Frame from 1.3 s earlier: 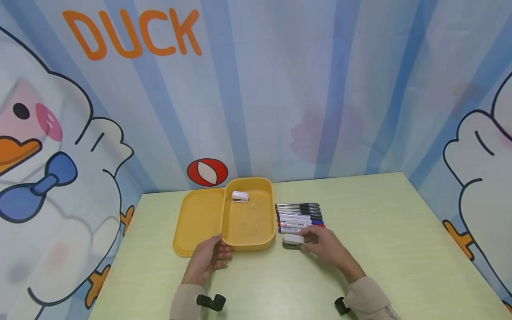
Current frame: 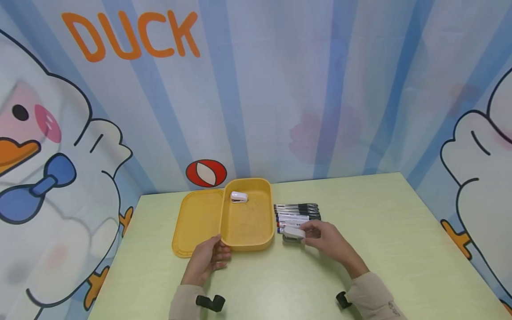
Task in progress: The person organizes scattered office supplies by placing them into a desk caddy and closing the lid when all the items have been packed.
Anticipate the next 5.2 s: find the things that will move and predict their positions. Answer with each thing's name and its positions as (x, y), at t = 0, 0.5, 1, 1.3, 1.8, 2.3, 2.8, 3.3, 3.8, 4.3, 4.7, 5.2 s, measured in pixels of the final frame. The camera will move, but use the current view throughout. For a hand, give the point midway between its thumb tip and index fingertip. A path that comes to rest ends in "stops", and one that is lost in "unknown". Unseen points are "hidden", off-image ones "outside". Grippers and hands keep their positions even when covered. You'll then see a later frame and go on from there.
white and gray mini stapler: (294, 234) (293, 231) (291, 225) (290, 222) (288, 217) (286, 213) (282, 211) (276, 210) (270, 209) (267, 208) (263, 206) (261, 206)
right hand: (297, 229) (296, 226) (293, 222) (292, 219) (291, 214) (288, 211) (286, 208) (280, 207) (273, 206) (270, 205) (268, 204) (264, 205)

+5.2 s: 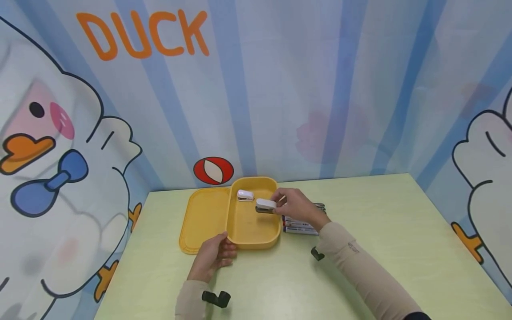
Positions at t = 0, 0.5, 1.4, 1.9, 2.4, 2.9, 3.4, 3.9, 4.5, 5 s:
white and gray mini stapler: (266, 205) (263, 203) (258, 197) (260, 194) stops
right hand: (270, 204) (267, 202) (262, 195) (262, 193) (263, 192) stops

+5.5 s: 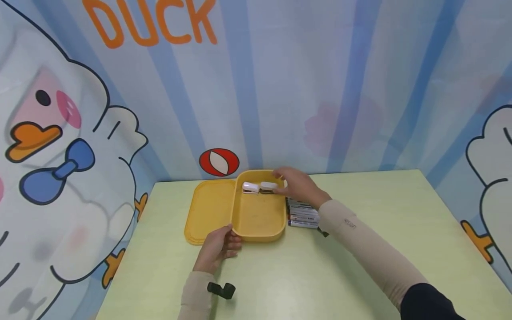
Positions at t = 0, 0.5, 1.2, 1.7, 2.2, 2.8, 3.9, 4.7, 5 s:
right hand: (271, 181) (281, 192) (304, 212) (318, 217) (326, 220) (326, 222) (327, 224) (325, 228) (325, 228)

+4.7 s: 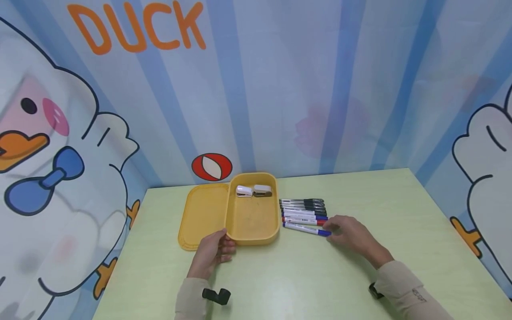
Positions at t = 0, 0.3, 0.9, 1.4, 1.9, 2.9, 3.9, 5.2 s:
white marker with blue cap: (306, 229) (307, 230) (307, 230) (307, 228) (308, 228) (308, 230) (311, 225) (311, 211)
right hand: (319, 228) (319, 229) (319, 230) (320, 227) (321, 225) (322, 222) (324, 219) (326, 207)

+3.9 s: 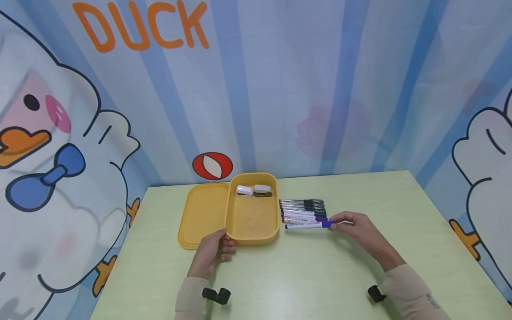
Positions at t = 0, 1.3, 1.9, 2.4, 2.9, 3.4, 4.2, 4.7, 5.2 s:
white marker with blue cap: (310, 226) (311, 211) (298, 204) (289, 200) (282, 201) (275, 200) (266, 200) (260, 200) (256, 203)
right hand: (323, 219) (326, 208) (315, 202) (304, 200) (296, 200) (289, 198) (278, 199) (272, 196) (267, 196)

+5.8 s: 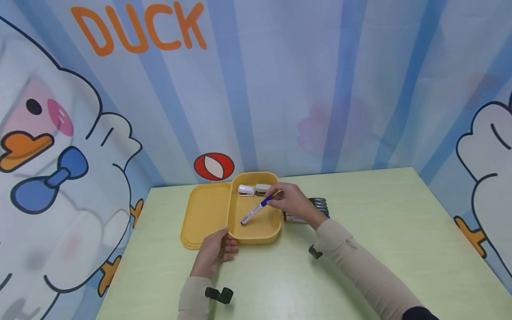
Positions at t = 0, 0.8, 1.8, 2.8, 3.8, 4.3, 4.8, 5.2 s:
white marker with blue cap: (256, 210) (246, 216) (242, 217) stops
right hand: (265, 198) (251, 195) (244, 192) (245, 197) (271, 194) (295, 205) (310, 210) (316, 213)

